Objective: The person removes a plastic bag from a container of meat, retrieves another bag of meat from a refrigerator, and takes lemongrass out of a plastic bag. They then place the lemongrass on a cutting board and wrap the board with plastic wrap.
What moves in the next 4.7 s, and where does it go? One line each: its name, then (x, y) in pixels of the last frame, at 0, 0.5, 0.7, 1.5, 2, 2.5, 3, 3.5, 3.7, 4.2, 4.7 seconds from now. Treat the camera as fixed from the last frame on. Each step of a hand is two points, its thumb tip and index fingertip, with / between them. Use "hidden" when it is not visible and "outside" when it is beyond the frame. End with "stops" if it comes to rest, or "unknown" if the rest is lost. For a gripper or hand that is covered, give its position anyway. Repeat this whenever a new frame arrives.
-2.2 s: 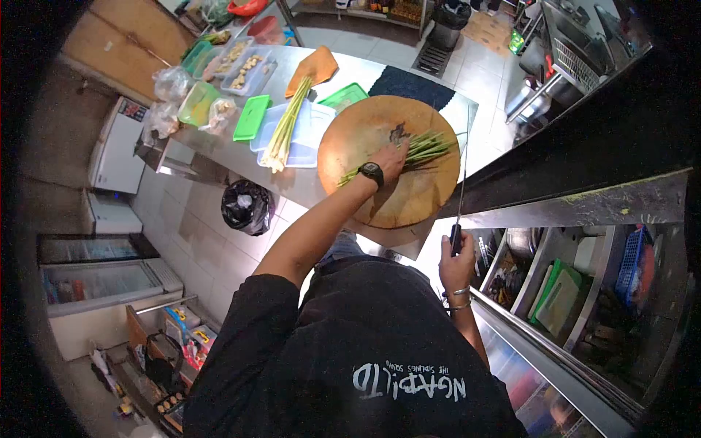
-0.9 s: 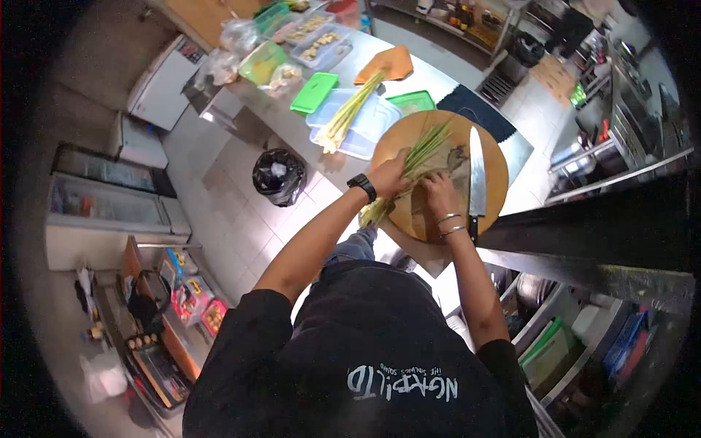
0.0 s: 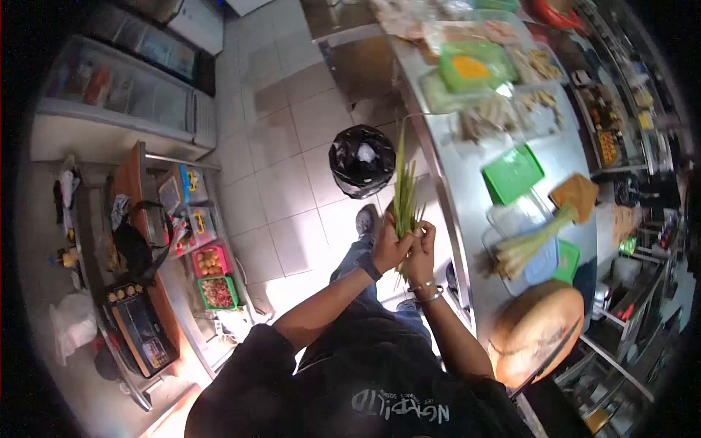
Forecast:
green lemongrass leaf trimmings: (405, 206) (373, 168) (370, 156) stops
roll of plastic wrap: hidden (468, 232) (468, 232) (468, 232) hidden hidden hidden hidden hidden (453, 301) (457, 316)
left hand: (414, 230)/(402, 201) (371, 163)/(368, 153) (359, 179)/(353, 163) (369, 247)/(366, 238) (361, 264)/(359, 260) outside (388, 281)/(385, 270) unknown
right hand: (415, 227)/(415, 221) (360, 140)/(357, 136) (373, 165)/(377, 155) (402, 257)/(417, 252) (396, 290)/(400, 297) (426, 291)/(443, 297) (454, 285)/(464, 292) (466, 283)/(476, 286) (465, 282)/(476, 285) (442, 290)/(458, 299) (435, 303)/(446, 313)

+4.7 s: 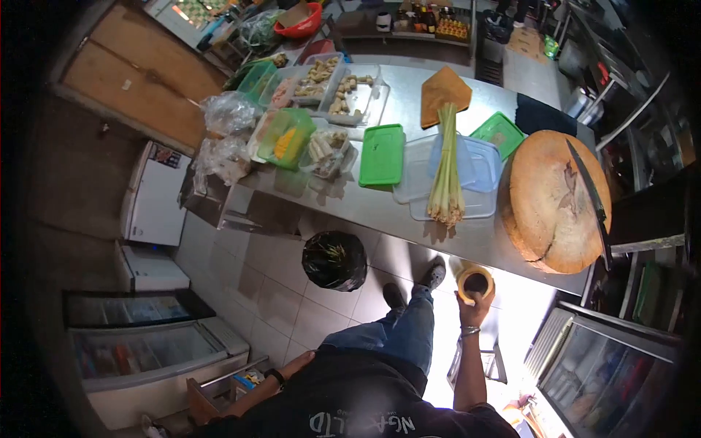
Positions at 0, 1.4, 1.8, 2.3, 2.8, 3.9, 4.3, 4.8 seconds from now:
large black-handled knife: (594, 197) (594, 197) (594, 197) (579, 162) (564, 117) hidden hidden (557, 128)
roll of plastic wrap: (475, 283) (537, 167) (521, 163) (527, 169) (524, 176) (572, 149) (570, 147) (575, 150)
left hand: (315, 350)/(322, 351) (470, 122)/(453, 101) (468, 105)/(456, 92) (463, 108)/(458, 104) (461, 108)/(454, 107) (520, 100)/(506, 92) (520, 104)/(508, 95) (530, 115)/(521, 98)
right hand: (457, 292)/(471, 289) (602, 201)/(595, 204) (541, 231)/(565, 212) (599, 240)/(612, 231) (594, 148)/(596, 138) (622, 174)/(623, 160) (614, 175)/(616, 164) (627, 162)/(627, 162)

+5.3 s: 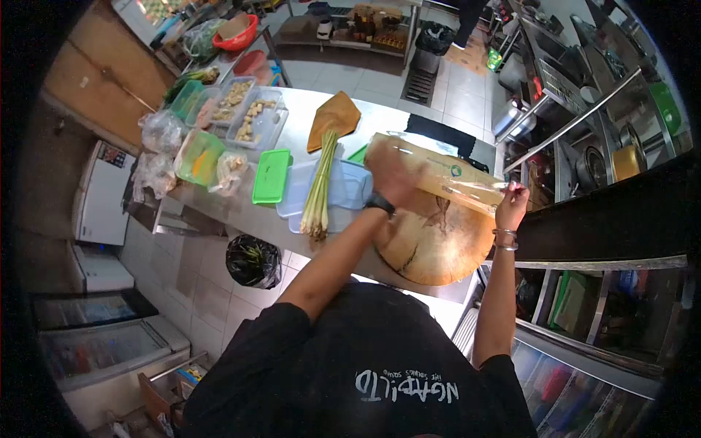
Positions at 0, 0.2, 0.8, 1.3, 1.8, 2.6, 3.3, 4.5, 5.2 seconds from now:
large black-handled knife: (440, 148) (440, 148) (440, 148) (431, 129) (328, 124) (336, 123) stops
roll of plastic wrap: (436, 174) (437, 176) (440, 197) (454, 196) (442, 194) (443, 177) (442, 155) (443, 149) (440, 145)
left hand: (424, 165)/(401, 137) (387, 156)/(368, 139) (376, 168)/(370, 159) (378, 173)/(367, 164) (380, 175)/(370, 164) (388, 129)/(387, 126) (398, 121)/(390, 121) (452, 147)/(450, 145) (436, 143)/(435, 139)
right hand: (513, 183)/(515, 185) (513, 189)/(515, 193) (490, 155)/(485, 139) (463, 145)/(461, 140) (365, 128)/(366, 116) (534, 168)/(529, 174) (497, 159)/(498, 174) (500, 146)/(496, 147) (504, 149)/(501, 152)

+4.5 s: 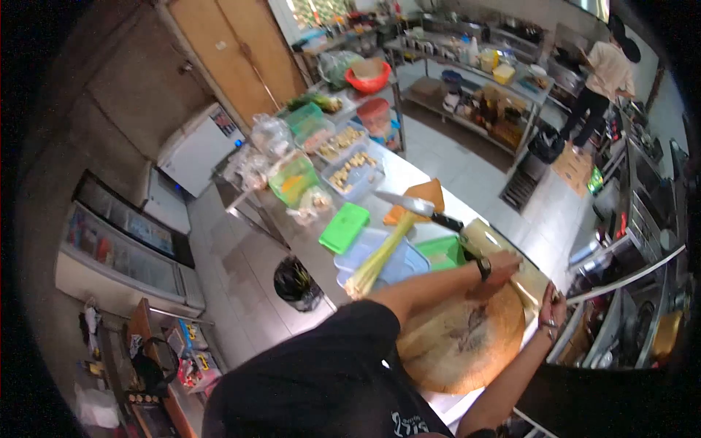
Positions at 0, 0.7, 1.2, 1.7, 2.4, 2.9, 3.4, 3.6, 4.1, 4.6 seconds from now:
left hand: (510, 272)/(509, 269) (497, 263)/(498, 259) (487, 257)/(488, 255) (482, 245)/(482, 242) (480, 240)/(481, 239) (477, 228)/(488, 230) (429, 285)/(448, 287) (399, 316)/(416, 317) (356, 350)/(369, 351) (373, 338)/(377, 335)
right hand: (556, 285)/(552, 284) (558, 289)/(554, 292) (558, 295)/(554, 294) (559, 298)/(555, 298) (558, 298)/(554, 300) (578, 308)/(575, 302) (564, 395)/(561, 386) (533, 427)/(525, 425) (441, 424)/(437, 425) (438, 400)/(439, 403)

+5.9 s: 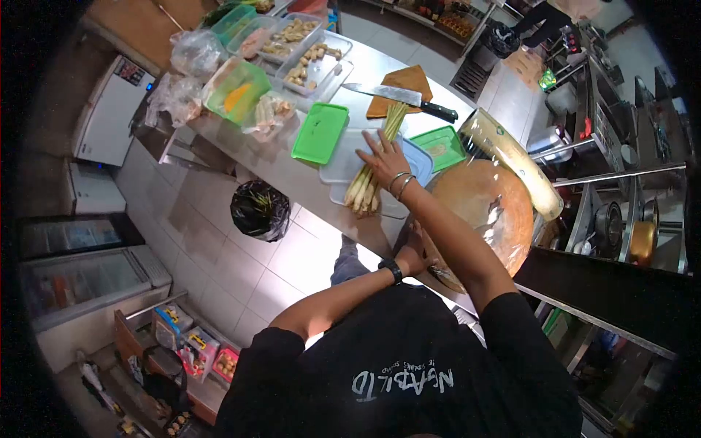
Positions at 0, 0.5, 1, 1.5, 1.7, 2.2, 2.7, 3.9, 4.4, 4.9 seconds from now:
bunch of trimmed lemongrass stalks: (377, 159) (406, 161) (520, 216) (517, 230) (579, 269) (575, 252) (509, 228) (503, 233) (492, 230) (496, 230)
left hand: (436, 257)/(422, 219) (435, 258)/(423, 218) (434, 257)/(426, 211) (433, 258)/(424, 210) (432, 258)/(423, 212) (435, 258)/(422, 209) (435, 260)/(423, 210) (436, 258)/(427, 209) (406, 235)/(399, 233) (405, 229)/(395, 235)
right hand: (374, 161)/(362, 145) (385, 166)/(385, 156) (492, 210)/(519, 190) (493, 211)/(524, 196) (565, 232)/(562, 208) (536, 237)/(544, 247) (490, 213)/(501, 211) (471, 252)/(501, 226) (467, 252)/(490, 225) (467, 256)/(495, 241)

